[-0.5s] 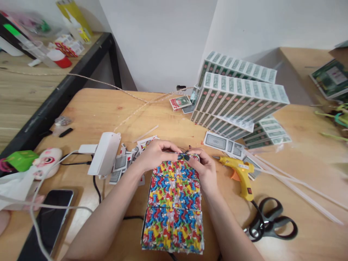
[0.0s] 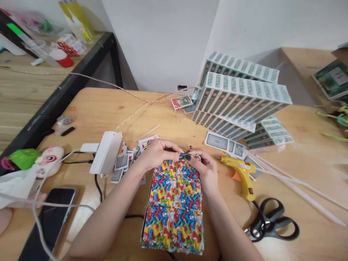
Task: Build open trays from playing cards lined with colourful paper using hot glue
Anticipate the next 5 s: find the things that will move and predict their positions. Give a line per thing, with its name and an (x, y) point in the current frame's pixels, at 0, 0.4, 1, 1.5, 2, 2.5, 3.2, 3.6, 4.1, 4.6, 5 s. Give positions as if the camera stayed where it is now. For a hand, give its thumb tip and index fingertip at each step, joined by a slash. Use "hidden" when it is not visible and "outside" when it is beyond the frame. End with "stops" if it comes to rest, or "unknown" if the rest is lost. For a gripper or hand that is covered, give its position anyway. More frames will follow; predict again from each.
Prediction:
right hand: (188, 159)/(190, 156) (189, 159)/(190, 156) (189, 160)/(191, 155) (190, 160)/(194, 157) (190, 160)/(195, 156) (190, 160)/(194, 157) (191, 160)/(193, 156) (200, 167)/(196, 158) (216, 165)/(221, 171) (217, 163)/(214, 164) (229, 159)/(227, 174)

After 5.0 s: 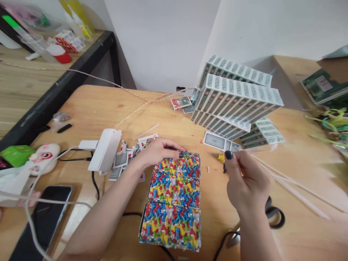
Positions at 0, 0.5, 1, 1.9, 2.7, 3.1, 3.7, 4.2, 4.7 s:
right hand: (227, 155)/(225, 170) (207, 153)/(206, 157) (201, 160)/(196, 143) (203, 164)/(205, 145) (206, 164)/(202, 146) (207, 163)/(201, 154) (207, 164)/(203, 159) (202, 165)/(197, 159) (201, 166)/(194, 161)

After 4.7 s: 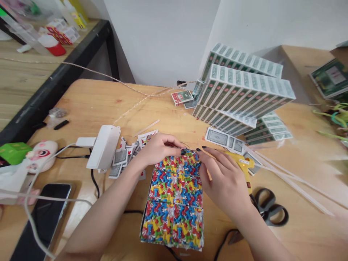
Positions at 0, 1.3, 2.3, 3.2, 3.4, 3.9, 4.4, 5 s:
right hand: (203, 164)/(197, 159) (210, 161)/(201, 147) (201, 165)/(192, 151) (204, 167)/(198, 147) (204, 164)/(201, 143) (196, 168)/(190, 148) (204, 169)/(200, 146) (185, 173)/(173, 151)

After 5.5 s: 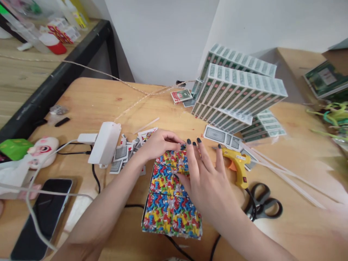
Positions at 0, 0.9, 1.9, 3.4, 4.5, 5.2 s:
right hand: (180, 172)/(186, 147) (179, 174)/(187, 158) (178, 171)/(183, 161) (187, 166)/(188, 151) (191, 164)/(182, 149) (190, 164)/(181, 151)

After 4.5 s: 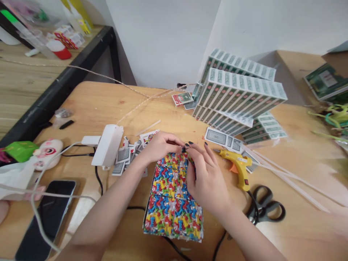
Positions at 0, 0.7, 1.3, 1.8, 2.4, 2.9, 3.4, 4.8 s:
left hand: (181, 150)/(184, 148) (182, 150)/(184, 149) (178, 152)/(180, 149) (176, 154)/(181, 149) (187, 156)/(194, 147) (192, 151)/(188, 154) (193, 136)/(186, 148) (153, 172)/(156, 160)
right hand: (192, 166)/(183, 151) (191, 166)/(182, 153) (191, 166)/(180, 155) (186, 166)/(176, 164) (206, 154)/(211, 154) (203, 155)/(209, 154) (212, 140)/(214, 138) (201, 189)/(204, 200)

